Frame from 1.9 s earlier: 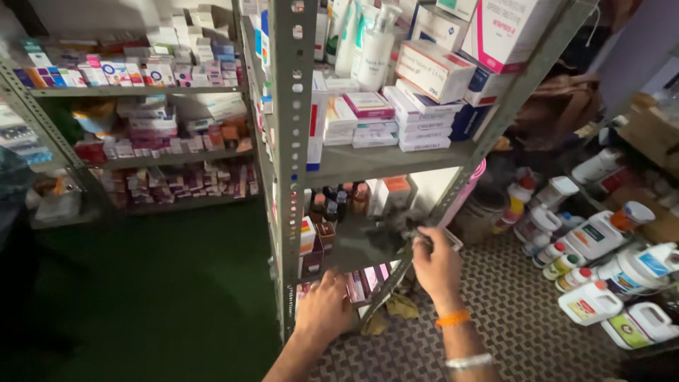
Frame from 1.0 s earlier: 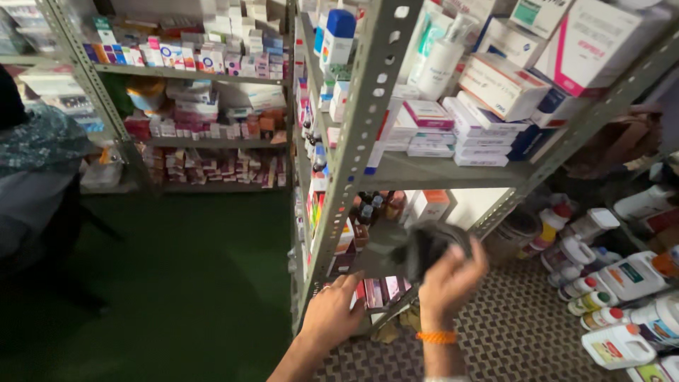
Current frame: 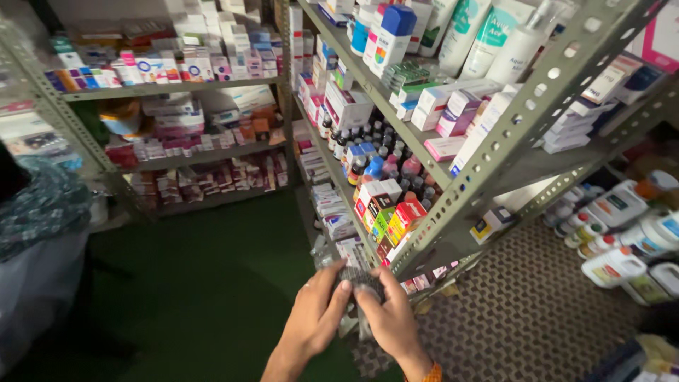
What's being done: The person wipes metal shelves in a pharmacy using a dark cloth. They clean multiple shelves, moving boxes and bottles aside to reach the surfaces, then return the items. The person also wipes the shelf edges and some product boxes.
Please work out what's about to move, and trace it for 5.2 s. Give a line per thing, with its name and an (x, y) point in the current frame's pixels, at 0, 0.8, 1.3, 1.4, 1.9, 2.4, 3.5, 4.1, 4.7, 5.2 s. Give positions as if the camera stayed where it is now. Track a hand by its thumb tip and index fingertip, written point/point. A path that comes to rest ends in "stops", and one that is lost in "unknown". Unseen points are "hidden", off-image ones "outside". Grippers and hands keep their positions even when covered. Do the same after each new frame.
dark grey cloth: (359, 286) (316, 164) (332, 146) (332, 142) (345, 146) (361, 188) outside (452, 71) (338, 28) outside
left hand: (345, 285)/(342, 262) (312, 146)/(312, 153) (333, 128)/(342, 126) (332, 124)/(340, 124) (334, 152)/(355, 161) (335, 206)/(357, 207) (375, 120)/(417, 96) (388, 123)/(424, 103) (384, 126)/(416, 109) (355, 49)/(363, 17)
right hand: (358, 289)/(360, 277) (319, 162)/(326, 155) (341, 148)/(352, 149) (341, 146)/(359, 148) (324, 160)/(346, 166) (315, 221)/(312, 196) (411, 41)/(432, 60) (434, 87)/(462, 92) (297, 45)/(315, 36) outside

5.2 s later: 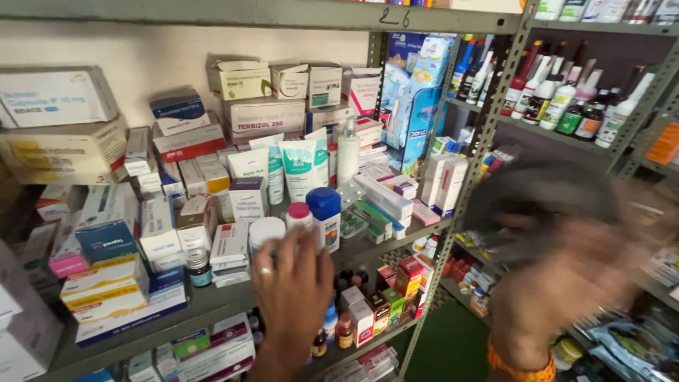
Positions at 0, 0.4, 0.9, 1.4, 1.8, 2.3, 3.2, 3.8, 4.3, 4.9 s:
dark grey cloth: (536, 202) (437, 185) (557, 191) (386, 193) (361, 217) (279, 240) (172, 329) (241, 273) (318, 243) (91, 337)
left hand: (324, 252)/(310, 228) (313, 236)/(296, 200) (298, 247)/(268, 215) (285, 261)/(247, 212) (256, 284)/(233, 250) (240, 290)/(226, 256) (154, 355)/(130, 328) (137, 370)/(123, 332) (138, 367)/(120, 329) outside
right hand: (569, 239)/(578, 219) (406, 214)/(412, 205) (392, 237)/(401, 197) (337, 232)/(328, 203) (325, 277)/(323, 269) (301, 313)/(307, 291) (212, 367)/(218, 358) (286, 284)/(277, 264) (274, 307)/(274, 276) (59, 369)/(53, 340)

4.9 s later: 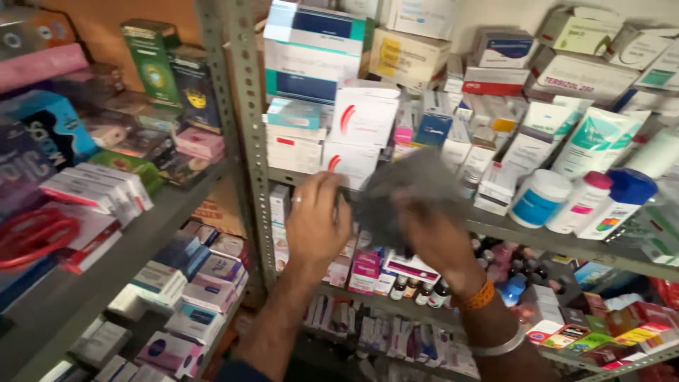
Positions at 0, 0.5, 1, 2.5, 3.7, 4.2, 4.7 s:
dark grey cloth: (408, 193) (327, 176) (315, 186) (503, 118) outside (342, 35) (384, 39)
left hand: (343, 202)/(341, 178) (347, 220)/(338, 202) (339, 227)/(333, 218) (325, 120)/(312, 93) (377, 120)/(376, 92) (366, 132)/(372, 84) (363, 137)/(374, 85)
right hand: (388, 201)/(388, 183) (362, 204)/(359, 185) (360, 200)/(359, 183) (524, 161)/(576, 135) (525, 93)/(532, 65) (371, 34)/(368, 29) (408, 26)/(411, 11)

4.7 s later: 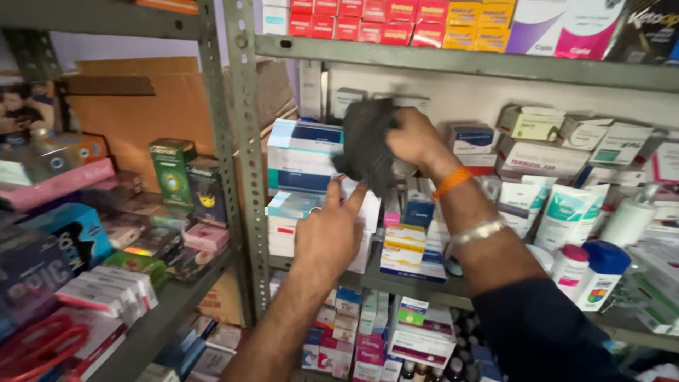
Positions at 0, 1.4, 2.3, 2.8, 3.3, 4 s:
dark grey cloth: (368, 141) (512, 205) outside (435, 53) outside outside
left hand: (356, 226)/(362, 182) (421, 240)/(411, 203) (424, 178)/(418, 111) (381, 118)/(373, 38) (384, 122)/(378, 43) (421, 130)/(413, 45)
right hand: (387, 131)/(389, 119) (560, 216)/(575, 191) (589, 105)/(607, 59) (519, 100)/(516, 75) (599, 75)/(621, 20) outside

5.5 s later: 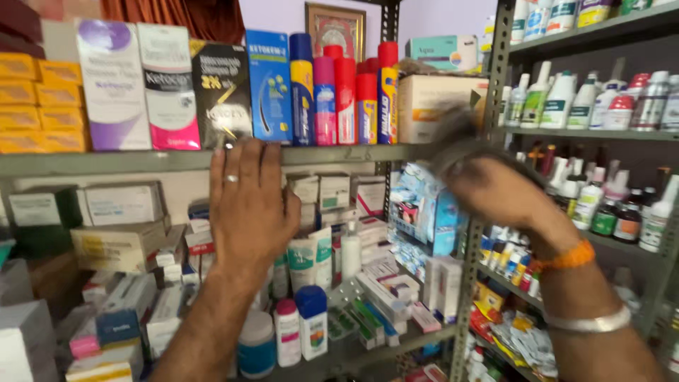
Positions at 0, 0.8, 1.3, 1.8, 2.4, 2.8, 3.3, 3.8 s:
dark grey cloth: (462, 146) (353, 222) (321, 203) outside outside outside outside outside
left hand: (287, 190)/(270, 140) (403, 183)/(352, 70) (344, 107)/(343, 130) (310, 133)/(294, 116) (293, 156)/(285, 123) (197, 167)/(180, 134) outside unknown
right hand: (458, 174)/(460, 178) (354, 147)/(356, 159) (357, 125)/(351, 117) outside outside outside outside outside

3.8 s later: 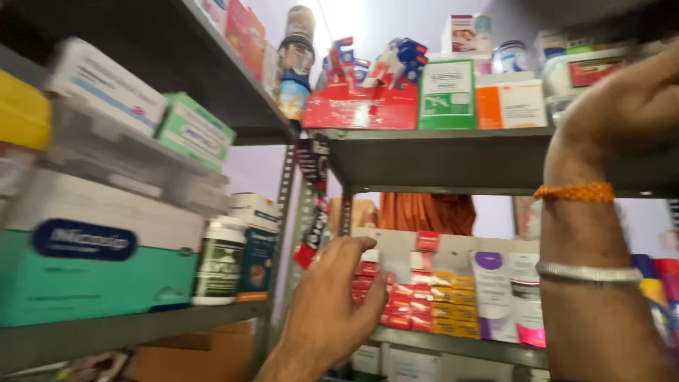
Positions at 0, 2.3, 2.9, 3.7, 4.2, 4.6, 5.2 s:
dark grey cloth: (599, 19) hidden outside outside outside outside hidden
right hand: (524, 54)/(514, 58) outside outside outside (55, 257)/(41, 250) (198, 332)/(189, 304) (358, 257)/(354, 247)

